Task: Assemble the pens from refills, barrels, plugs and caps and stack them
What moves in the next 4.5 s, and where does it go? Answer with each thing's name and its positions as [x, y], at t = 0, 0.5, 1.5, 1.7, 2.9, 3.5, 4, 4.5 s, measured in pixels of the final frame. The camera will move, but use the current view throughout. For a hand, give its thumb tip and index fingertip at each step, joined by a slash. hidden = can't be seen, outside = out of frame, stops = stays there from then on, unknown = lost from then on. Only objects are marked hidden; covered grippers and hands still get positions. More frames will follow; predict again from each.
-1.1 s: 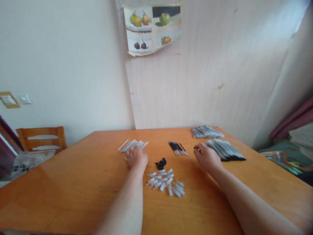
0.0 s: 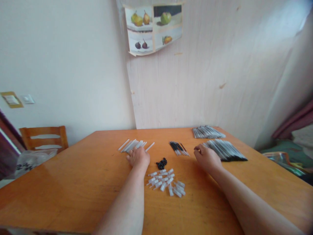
translucent pen barrel: [149, 148] [150, 140] [155, 148] [155, 147] [155, 142] [150, 152] [158, 158] [160, 158]
black ink refill: [184, 148] [184, 148] [185, 150] [185, 150] [186, 143] [177, 141] [166, 146] [177, 139]
left hand: [144, 152]/[144, 152] [147, 141]/[147, 142] [146, 141]/[147, 143] [151, 146]/[150, 143] [153, 141]/[152, 141] [152, 136]/[150, 138] [164, 140]/[164, 143] [163, 145]/[166, 143]
right hand: [196, 151]/[195, 151] [192, 155]/[191, 155] [193, 154]/[194, 156] [193, 154]/[193, 155] [193, 152]/[194, 156] [185, 150]/[187, 155] [175, 156]/[176, 154] [191, 141]/[191, 142]

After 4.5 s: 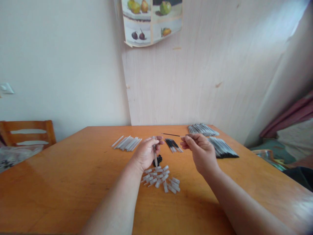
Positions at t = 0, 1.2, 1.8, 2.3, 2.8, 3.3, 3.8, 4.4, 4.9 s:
translucent pen barrel: [155, 155] [159, 146] [161, 150] [159, 149] [154, 147] hidden hidden hidden hidden
black ink refill: [174, 135] [173, 143] [167, 147] hidden hidden hidden hidden hidden hidden
left hand: [159, 142]/[162, 139] [160, 148]/[165, 147] [164, 151]/[168, 149] [161, 149]/[166, 148] [155, 147]/[159, 147] [155, 149]/[158, 150] stops
right hand: [188, 138]/[187, 138] [187, 138]/[188, 143] [178, 144]/[175, 142] [176, 146]/[173, 144] [169, 158]/[161, 155] [161, 164]/[156, 163] [169, 159]/[163, 158] [170, 159]/[166, 160] [171, 159]/[166, 160]

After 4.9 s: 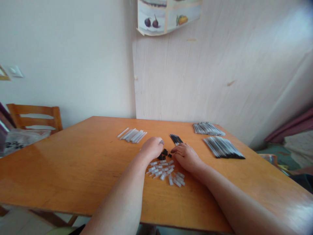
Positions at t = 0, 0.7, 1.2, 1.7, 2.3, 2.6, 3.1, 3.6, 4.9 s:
translucent pen barrel: hidden hidden [166, 143] [168, 145] [169, 146] [170, 147] [169, 148] [171, 146] [176, 146]
small black pen plug: [170, 155] [170, 152] [176, 142] [176, 143] [175, 145] [175, 145] [175, 145] [175, 144] [180, 146]
right hand: [176, 154]/[171, 154] [174, 153]/[173, 154] [177, 145]/[177, 146] [179, 144]/[180, 145] [177, 145]/[179, 145] [176, 146]/[178, 145] [176, 146]/[177, 146] [177, 146]/[177, 145] [182, 140]/[182, 152]

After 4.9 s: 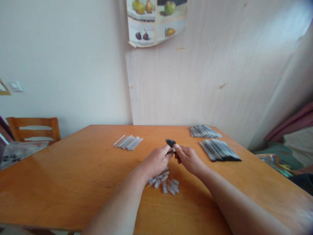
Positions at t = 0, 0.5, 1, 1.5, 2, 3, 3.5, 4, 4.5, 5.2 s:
translucent pen barrel: [169, 152] [168, 151] [168, 150] [170, 152] [165, 147] [164, 148] stops
small black pen plug: [174, 151] [172, 150] [173, 150] [172, 152] [161, 138] hidden hidden hidden hidden [156, 138]
left hand: [173, 154]/[175, 157] [172, 153]/[174, 156] [171, 153]/[173, 154] [175, 154]/[176, 155] [165, 141]/[164, 141] [159, 138]/[158, 141] [159, 138]/[158, 141] [157, 137]/[156, 138] stops
right hand: [176, 146]/[176, 158] [174, 151]/[176, 156] [176, 149]/[176, 152] [175, 148]/[177, 157] [167, 156]/[169, 158] [168, 156]/[171, 163] [168, 156]/[169, 160] [168, 155]/[171, 160] [174, 149]/[171, 156] [170, 156]/[171, 163]

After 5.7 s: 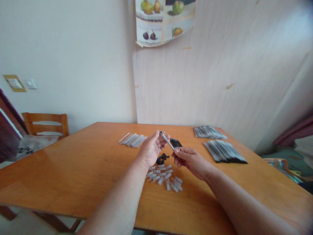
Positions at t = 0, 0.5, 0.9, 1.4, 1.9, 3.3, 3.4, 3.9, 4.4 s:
translucent pen barrel: [169, 143] [169, 143] [166, 141] [159, 139] [159, 139] [160, 138] [160, 139] [163, 140] [164, 140]
small black pen plug: [161, 133] [161, 134] [159, 133] [149, 131] [149, 131] [149, 131] [150, 131] [151, 132] [152, 132]
translucent pen cap: hidden hidden hidden [169, 166] [169, 166] [174, 150] [174, 149] stops
left hand: [159, 132]/[164, 135] [161, 133]/[165, 135] [169, 140]/[170, 141] [161, 135]/[160, 137] [161, 135]/[160, 137] [161, 135]/[161, 137] [162, 135]/[161, 137] [164, 136]/[163, 139] [166, 136]/[166, 140]
right hand: [176, 151]/[174, 158] [176, 151]/[174, 158] [175, 151]/[174, 158] [174, 165]/[168, 166] [173, 165]/[169, 166] [177, 153]/[177, 153] [177, 153]/[177, 153] [176, 152]/[176, 151] [177, 150]/[177, 151]

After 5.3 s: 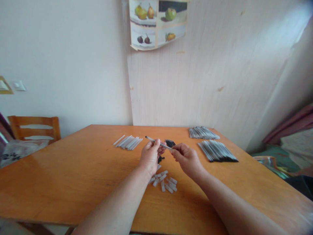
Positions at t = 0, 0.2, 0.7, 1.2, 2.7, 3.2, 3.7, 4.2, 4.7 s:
translucent pen barrel: [159, 143] [159, 143] [158, 143] [158, 141] [180, 141] [212, 145] [210, 149] stops
translucent pen cap: [171, 149] [170, 149] [170, 149] [169, 147] [172, 131] hidden hidden hidden hidden
left hand: [161, 139]/[160, 143] [161, 139]/[160, 143] [160, 139]/[160, 143] [161, 138]/[161, 141] [161, 146]/[163, 139] [155, 142]/[156, 137] stops
right hand: [173, 151]/[173, 152] [173, 151]/[173, 152] [173, 151]/[173, 153] [172, 150]/[171, 151] [185, 145]/[188, 151] [209, 139]/[212, 145] [212, 151]/[215, 156] [211, 154]/[215, 158] [211, 154]/[216, 159]

